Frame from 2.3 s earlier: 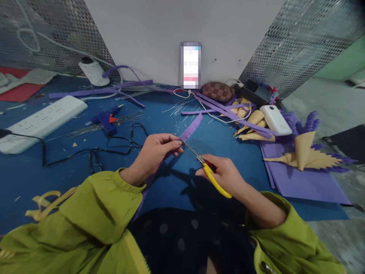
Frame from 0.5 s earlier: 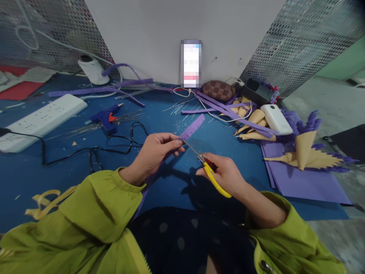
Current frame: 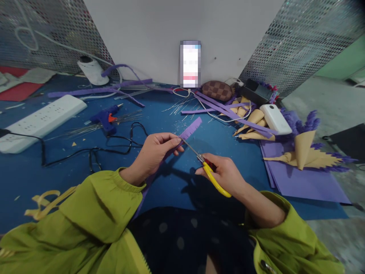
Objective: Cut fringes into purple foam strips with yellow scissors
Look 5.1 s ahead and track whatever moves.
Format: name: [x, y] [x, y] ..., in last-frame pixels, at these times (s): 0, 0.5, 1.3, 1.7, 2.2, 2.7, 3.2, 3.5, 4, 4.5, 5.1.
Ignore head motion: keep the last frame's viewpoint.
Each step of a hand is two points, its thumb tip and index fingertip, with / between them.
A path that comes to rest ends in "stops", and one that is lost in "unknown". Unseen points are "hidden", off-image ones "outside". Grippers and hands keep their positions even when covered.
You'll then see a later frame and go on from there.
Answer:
right hand: [195, 170]/[202, 169] [195, 171]/[202, 169] [196, 172]/[201, 169] [197, 171]/[198, 168] [193, 172]/[199, 164] [195, 171]/[202, 169] [195, 171]/[202, 170] [196, 171]/[203, 170] [196, 171]/[202, 169] [194, 171]/[199, 160] [196, 171]/[202, 168]

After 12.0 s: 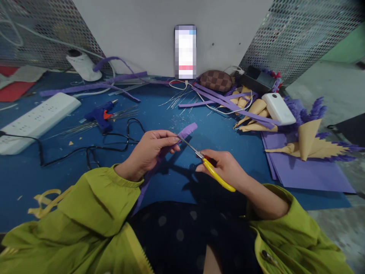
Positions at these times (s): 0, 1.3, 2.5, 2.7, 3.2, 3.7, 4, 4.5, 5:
right hand: [195, 169]/[200, 165] [194, 167]/[201, 162] [196, 167]/[200, 164] [196, 167]/[201, 165] [194, 168]/[199, 155] [194, 167]/[199, 159] [195, 166]/[201, 163] [194, 166]/[201, 162] [196, 169]/[200, 166]

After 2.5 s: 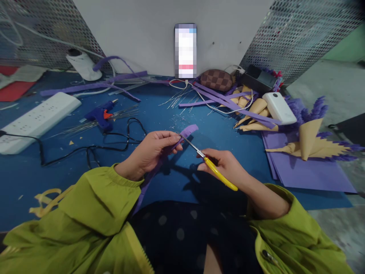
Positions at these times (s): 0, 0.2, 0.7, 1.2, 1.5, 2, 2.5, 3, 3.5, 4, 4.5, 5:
right hand: [196, 167]/[200, 164] [196, 166]/[201, 164] [194, 167]/[199, 155] [194, 167]/[199, 159] [195, 166]/[201, 162] [195, 166]/[201, 162] [196, 168]/[200, 165] [194, 167]/[199, 158] [194, 168]/[198, 157] [195, 167]/[203, 164] [195, 166]/[199, 159] [195, 168]/[200, 163]

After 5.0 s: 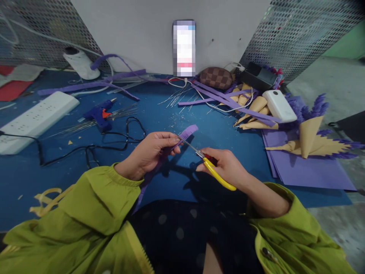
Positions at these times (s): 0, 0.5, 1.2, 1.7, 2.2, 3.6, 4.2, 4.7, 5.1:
right hand: [195, 167]/[199, 162] [195, 166]/[199, 157] [195, 165]/[200, 159] [194, 163]/[199, 158] [194, 165]/[198, 157] [195, 165]/[199, 153] [195, 165]/[200, 157] stops

